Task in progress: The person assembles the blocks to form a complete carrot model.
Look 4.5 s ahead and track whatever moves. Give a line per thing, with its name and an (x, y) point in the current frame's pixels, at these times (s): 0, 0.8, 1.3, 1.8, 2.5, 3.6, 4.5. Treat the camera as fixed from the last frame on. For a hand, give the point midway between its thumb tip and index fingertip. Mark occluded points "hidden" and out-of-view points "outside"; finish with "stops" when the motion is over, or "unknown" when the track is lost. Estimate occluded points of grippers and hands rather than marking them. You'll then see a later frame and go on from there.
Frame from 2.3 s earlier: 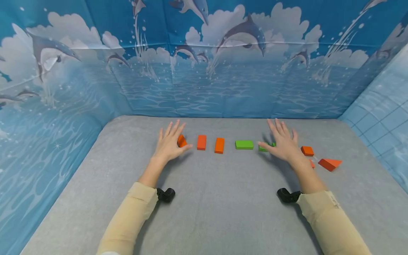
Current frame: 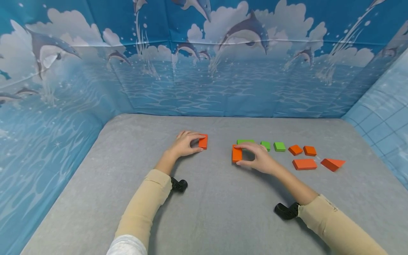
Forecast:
orange rectangular block: (237, 154) (243, 161) stops
red-orange rectangular block: hidden hidden (205, 143) (229, 159) (234, 161) stops
right hand: (242, 156) (249, 163) stops

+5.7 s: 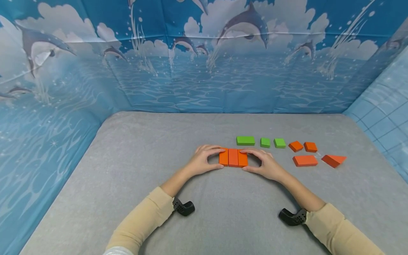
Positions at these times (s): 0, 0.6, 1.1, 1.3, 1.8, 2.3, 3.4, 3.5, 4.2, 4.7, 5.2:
small orange square block: (296, 146) (296, 146) (296, 146) (296, 146) (296, 146) (295, 146) (259, 148) (251, 153) (230, 170) stops
right hand: (248, 160) (249, 160) (250, 158) (267, 143) (300, 144) (301, 146) (267, 149) (259, 154) (236, 170) stops

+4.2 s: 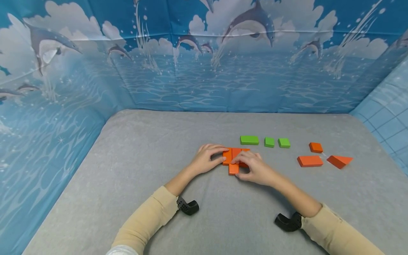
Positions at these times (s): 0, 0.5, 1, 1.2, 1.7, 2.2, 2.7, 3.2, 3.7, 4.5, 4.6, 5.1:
small orange square block: (316, 147) (316, 147) (316, 147) (316, 147) (316, 147) (316, 147) (316, 147) (306, 140) (260, 157) (244, 169) stops
right hand: (239, 170) (239, 170) (241, 168) (254, 156) (307, 140) (322, 147) (321, 147) (312, 142) (267, 159) (250, 171) stops

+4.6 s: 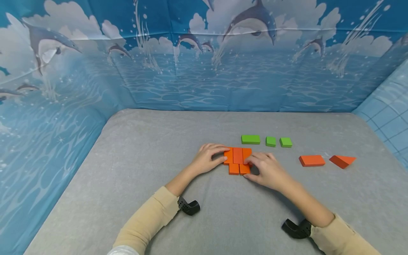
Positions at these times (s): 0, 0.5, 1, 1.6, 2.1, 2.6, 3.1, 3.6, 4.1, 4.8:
long red-orange block: (312, 161) (312, 161) (312, 161) (312, 161) (312, 160) (310, 158) (268, 165) (242, 179) stops
right hand: (251, 171) (250, 171) (264, 161) (317, 155) (321, 160) (319, 159) (279, 167) (252, 180) stops

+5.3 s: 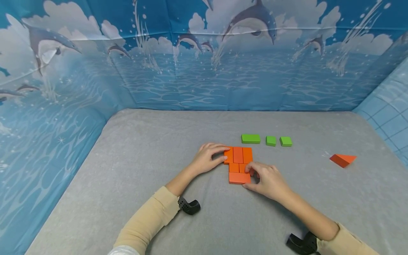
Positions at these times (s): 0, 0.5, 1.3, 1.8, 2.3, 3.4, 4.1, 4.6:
orange triangular block: (342, 160) (342, 160) (343, 160) (344, 160) (314, 150) (241, 182) stops
right hand: (251, 180) (290, 154) (346, 161) (348, 160) (317, 152) (243, 186) stops

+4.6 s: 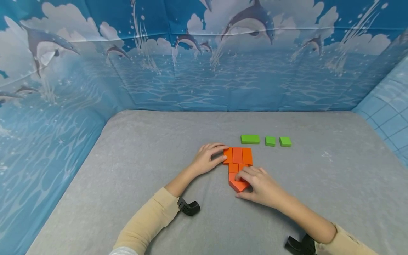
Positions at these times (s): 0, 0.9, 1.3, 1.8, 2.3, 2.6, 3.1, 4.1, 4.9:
long green block: (250, 139) (250, 139) (250, 139) (250, 139) (250, 139) (244, 139) (238, 142) stops
left hand: (234, 152) (236, 161) stops
right hand: (242, 189) (242, 190) (251, 157) (260, 139) (260, 140) (254, 140) (248, 140) (247, 143) (272, 135)

